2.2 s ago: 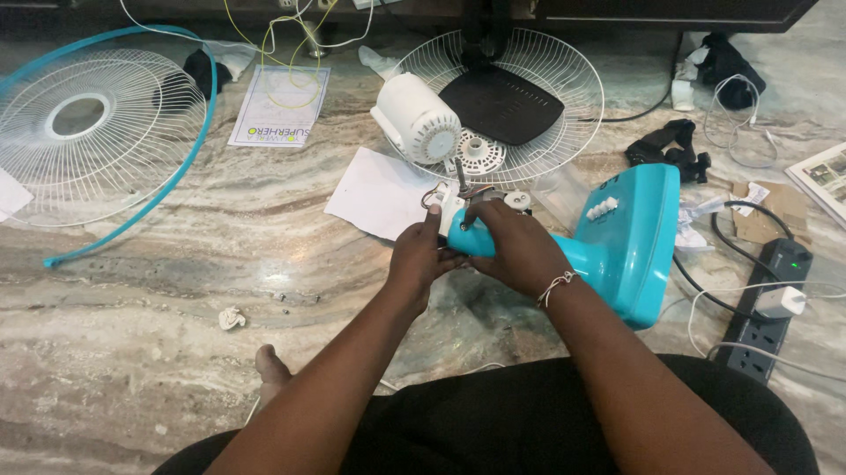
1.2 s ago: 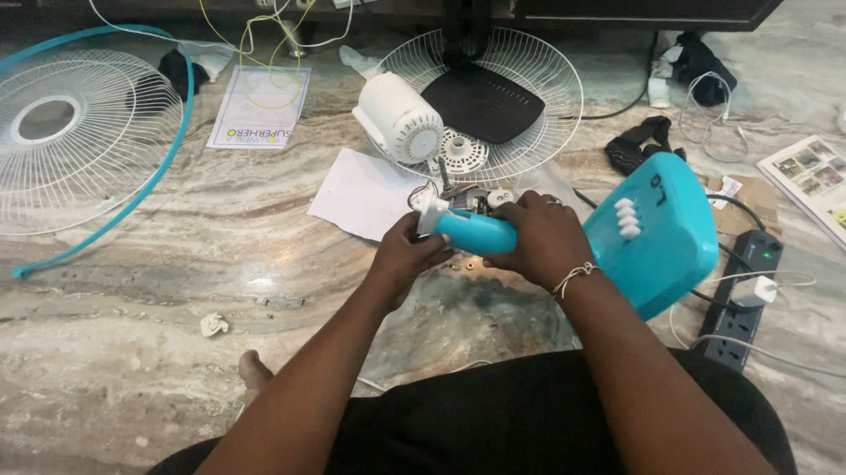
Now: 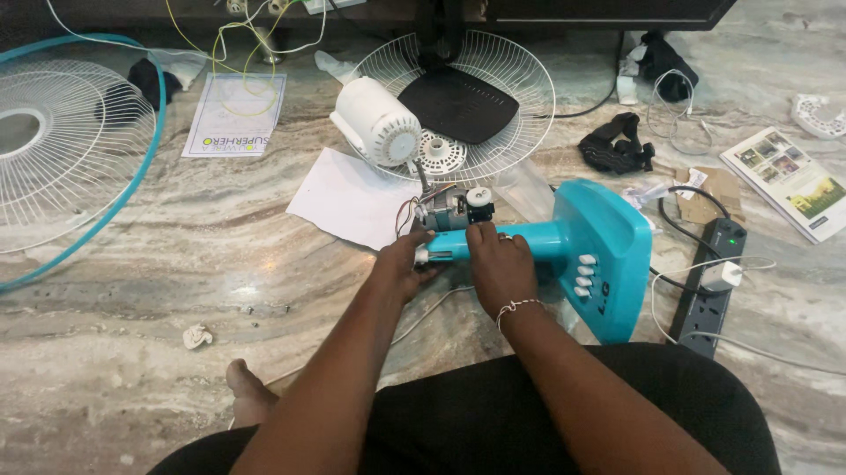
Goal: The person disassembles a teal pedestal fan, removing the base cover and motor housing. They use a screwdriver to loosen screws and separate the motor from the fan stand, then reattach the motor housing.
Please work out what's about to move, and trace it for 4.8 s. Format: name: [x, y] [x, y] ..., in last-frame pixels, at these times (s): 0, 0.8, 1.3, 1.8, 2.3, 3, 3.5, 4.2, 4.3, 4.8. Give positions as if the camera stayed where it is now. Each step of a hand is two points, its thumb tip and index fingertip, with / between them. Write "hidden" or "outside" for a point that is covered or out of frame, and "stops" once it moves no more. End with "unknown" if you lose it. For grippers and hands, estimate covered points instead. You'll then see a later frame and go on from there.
left hand: [432, 234]/[431, 235] [430, 232]/[428, 229] [434, 224]/[431, 227] [443, 213]/[438, 220] [440, 214]/[437, 217] [429, 221]/[428, 218] stops
right hand: [482, 252]/[477, 240] [480, 259]/[477, 235] [473, 258]/[471, 232] [465, 277]/[465, 270] [453, 276]/[454, 271] [441, 225]/[447, 218] [437, 230]/[443, 220] [444, 228]/[450, 219] [444, 229]/[449, 219] [448, 230]/[444, 210]

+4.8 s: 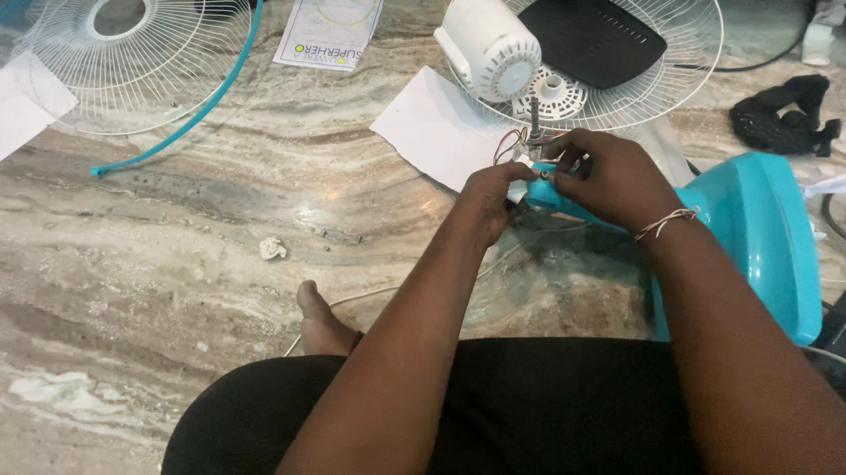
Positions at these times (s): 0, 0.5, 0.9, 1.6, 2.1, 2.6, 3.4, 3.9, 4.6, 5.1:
teal fan stand with base: [701, 227] [704, 226] [704, 225] [703, 224] [694, 223] [689, 224] stops
right hand: [556, 182]/[554, 161] [551, 199]/[558, 169] [553, 199]/[558, 173] [551, 199]/[565, 181] [548, 200]/[552, 172] [546, 184]/[548, 174] [542, 203]/[549, 172] [542, 202]/[547, 178] [538, 203]/[547, 182] [535, 200]/[553, 174]

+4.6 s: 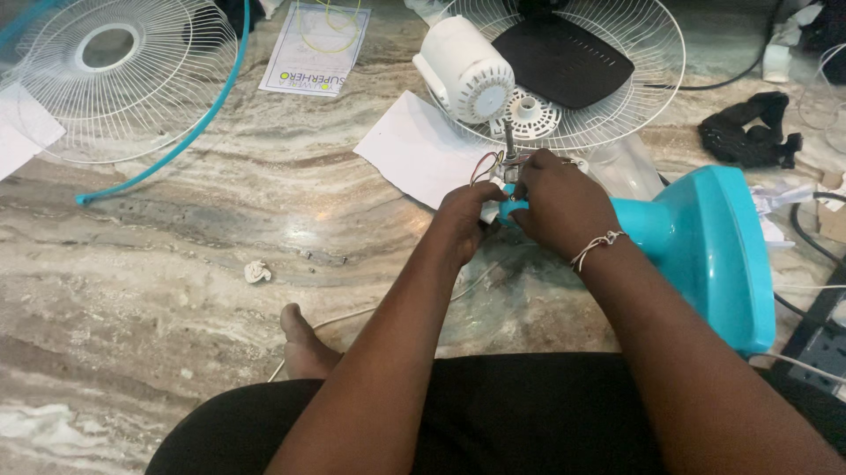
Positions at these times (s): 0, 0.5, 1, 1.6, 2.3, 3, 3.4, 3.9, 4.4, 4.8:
teal fan stand with base: [657, 236] [656, 237] [651, 233] [646, 237] [635, 234] [644, 232] [644, 231] [653, 236] [659, 213] [668, 192]
left hand: [502, 193]/[499, 191] [501, 193]/[498, 192] [501, 191]/[496, 192] [501, 197]/[501, 190] [505, 194]/[479, 186] [487, 182]/[492, 188] [488, 182]/[491, 186] [495, 184]/[498, 187] [486, 168]/[470, 157] [530, 181]/[498, 160]
right hand: [516, 220]/[523, 200] [513, 217]/[529, 192] [522, 213]/[532, 203] [516, 222]/[524, 203] [516, 224]/[516, 192] [518, 221]/[511, 200] [514, 185]/[524, 187] [529, 207]/[537, 185] [542, 211]/[533, 165] [546, 179]/[544, 143]

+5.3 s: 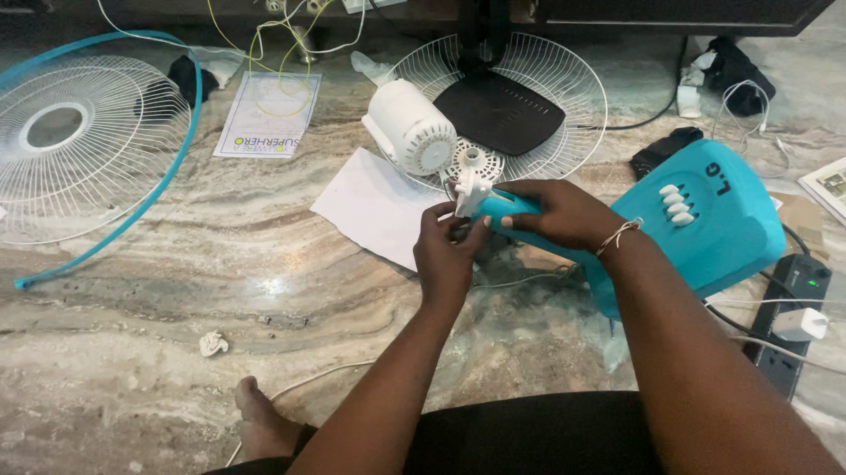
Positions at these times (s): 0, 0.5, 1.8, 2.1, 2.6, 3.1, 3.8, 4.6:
teal fan stand with base: [629, 232] [623, 230] [592, 208] [595, 220] [604, 219] [606, 219] [602, 220] [600, 223]
green-handled screwdriver: hidden hidden hidden [555, 255] [510, 188] [514, 190] [511, 189] [496, 178]
left hand: [487, 222]/[453, 207] [479, 208]/[451, 190] [457, 199]/[436, 202] [466, 198]/[443, 200] [465, 198]/[449, 196] stops
right hand: [501, 225]/[496, 188] [540, 216]/[542, 164] [577, 302]/[587, 287] [537, 269]/[543, 253] [515, 183]/[525, 175] [509, 188]/[523, 179] [502, 191]/[514, 178] [489, 175]/[490, 149]

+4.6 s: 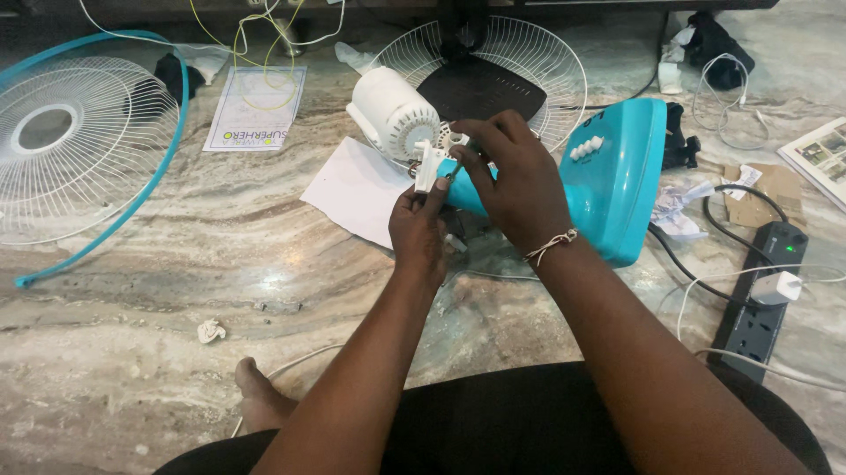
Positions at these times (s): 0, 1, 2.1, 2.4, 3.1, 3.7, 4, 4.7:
right hand: [458, 154]/[458, 128] [445, 151]/[437, 121] [445, 173]/[434, 128] [454, 160]/[437, 108] [442, 159]/[436, 130] [447, 155]/[440, 132] [445, 161]/[437, 129] [456, 151]/[450, 119]

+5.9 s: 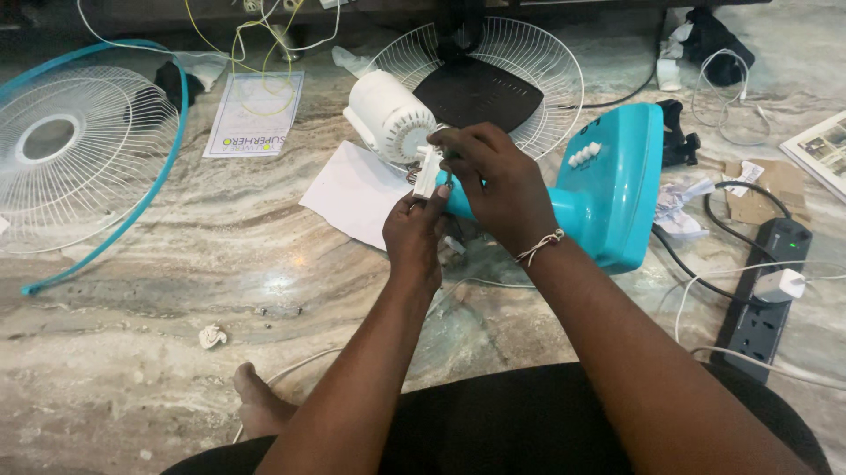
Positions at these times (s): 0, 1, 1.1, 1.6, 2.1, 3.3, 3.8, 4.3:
green-handled screwdriver: [449, 160] [469, 163] [465, 158] [456, 163] [450, 165] [461, 168] stops
right hand: [449, 165]/[433, 135] [465, 168]/[456, 127] [470, 168]/[455, 118] [457, 178]/[440, 134] [451, 178]/[433, 144] [453, 172]/[439, 136] [472, 171]/[449, 138] [449, 181]/[440, 143]

